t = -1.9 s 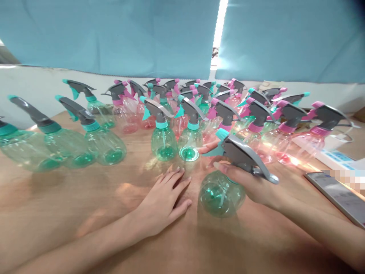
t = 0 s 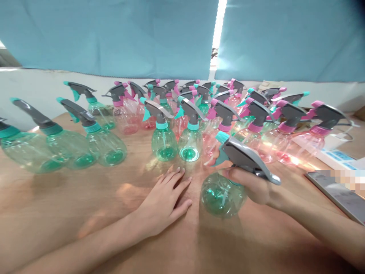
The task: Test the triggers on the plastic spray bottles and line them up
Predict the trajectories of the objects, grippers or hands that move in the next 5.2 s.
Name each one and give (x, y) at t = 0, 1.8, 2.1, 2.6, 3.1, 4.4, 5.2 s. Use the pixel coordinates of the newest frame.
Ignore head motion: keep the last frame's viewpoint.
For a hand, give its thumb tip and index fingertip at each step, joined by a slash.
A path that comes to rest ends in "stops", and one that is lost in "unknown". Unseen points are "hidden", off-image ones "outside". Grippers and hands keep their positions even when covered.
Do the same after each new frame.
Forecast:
green spray bottle with grey and teal trigger: hidden (213, 187) (157, 185) (133, 151) (134, 145) (134, 137) (134, 137)
green spray bottle with grey and teal trigger: (164, 139) (164, 139) (164, 139) (164, 139) (164, 139) (158, 151) (192, 202)
left hand: (190, 202)/(190, 181) (180, 207)/(182, 186) (140, 216)/(146, 194) (114, 214)/(122, 193) (123, 205)/(130, 188) (148, 192)/(152, 179) unknown

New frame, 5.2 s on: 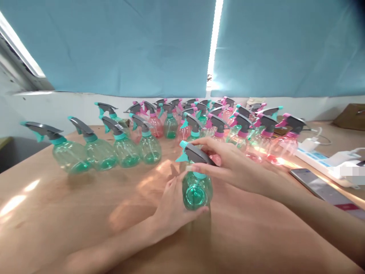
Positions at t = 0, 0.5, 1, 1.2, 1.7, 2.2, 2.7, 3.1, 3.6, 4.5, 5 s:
green spray bottle with grey and teal trigger: (197, 185) (230, 192) (229, 180) (229, 175) (231, 173) stops
right hand: (193, 167)/(188, 150) (223, 172)/(219, 161) (226, 157)/(218, 154) (224, 153)/(224, 155) (226, 154)/(228, 153) (229, 154)/(244, 156) (228, 153)/(234, 157) (225, 152)/(220, 149) (224, 151)/(218, 147) (223, 152)/(215, 148) (226, 154)/(221, 153)

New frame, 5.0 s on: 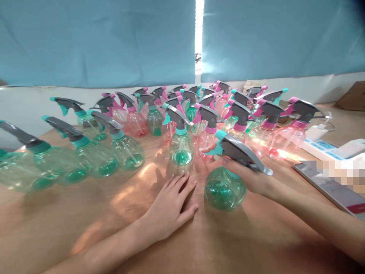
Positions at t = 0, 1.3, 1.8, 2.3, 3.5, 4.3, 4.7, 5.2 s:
right hand: (219, 159)/(212, 159) (215, 162)/(205, 151) (215, 161)/(207, 151) (217, 162)/(207, 150) (220, 163)/(223, 166) (217, 162)/(209, 157) (217, 163)/(206, 151) (216, 162)/(207, 152)

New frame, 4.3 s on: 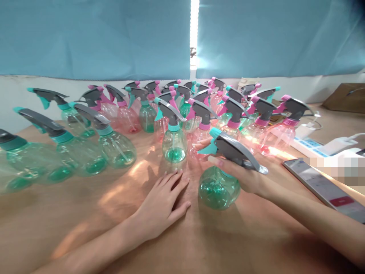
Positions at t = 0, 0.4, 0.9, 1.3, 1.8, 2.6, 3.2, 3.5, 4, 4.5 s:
right hand: (209, 159)/(201, 154) (209, 161)/(198, 148) (208, 160)/(199, 150) (208, 158)/(216, 163) (210, 160)/(224, 166) (207, 160)/(200, 153) (208, 160)/(205, 155) (208, 159)/(208, 159) (209, 155)/(208, 156) (208, 155)/(221, 161)

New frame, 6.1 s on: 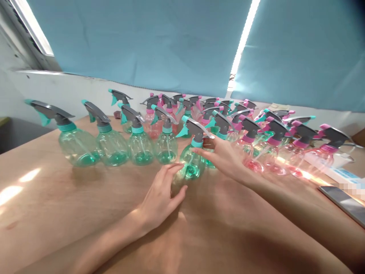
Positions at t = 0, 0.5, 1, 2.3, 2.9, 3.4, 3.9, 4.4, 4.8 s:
green spray bottle with grey and teal trigger: (193, 157) (191, 149) (192, 145) (192, 141) stops
green spray bottle with grey and teal trigger: (219, 140) (219, 140) (219, 140) (217, 146) (230, 179) (286, 205) (280, 188) (279, 173) (282, 173)
left hand: (182, 184)/(186, 167) (182, 186)/(187, 173) (182, 185)/(187, 173) (186, 180)/(184, 172) (231, 202)/(217, 166) (290, 237)/(268, 184) (282, 219)/(267, 173) (233, 191)/(226, 172) (230, 191)/(226, 174)
right hand: (192, 148)/(196, 145) (192, 139)/(193, 136) (192, 136)/(193, 131) (214, 143)/(222, 132) (230, 182)/(239, 175) (294, 183)/(283, 167) (277, 155)/(275, 159) (266, 151)/(277, 157) (268, 151)/(286, 160)

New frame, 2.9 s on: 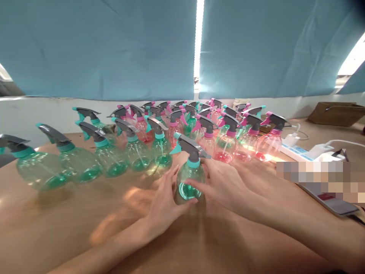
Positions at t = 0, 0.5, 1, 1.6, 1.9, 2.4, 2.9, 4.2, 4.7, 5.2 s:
green spray bottle with grey and teal trigger: (191, 177) (226, 191) (225, 177) (221, 165) (223, 164) (221, 166) (221, 165) (223, 168) stops
left hand: (194, 198)/(181, 167) (235, 218)/(220, 175) (232, 204)/(221, 165) (201, 187)/(195, 170) (199, 187)/(196, 172) stops
right hand: (186, 180)/(199, 172) (218, 172)/(215, 160) (214, 150)/(216, 153) (211, 147)/(220, 151) (213, 147)/(226, 153) (213, 150)/(229, 157) (212, 151)/(208, 147) (221, 155)/(231, 156) (218, 155)/(230, 159) (216, 153)/(207, 145)

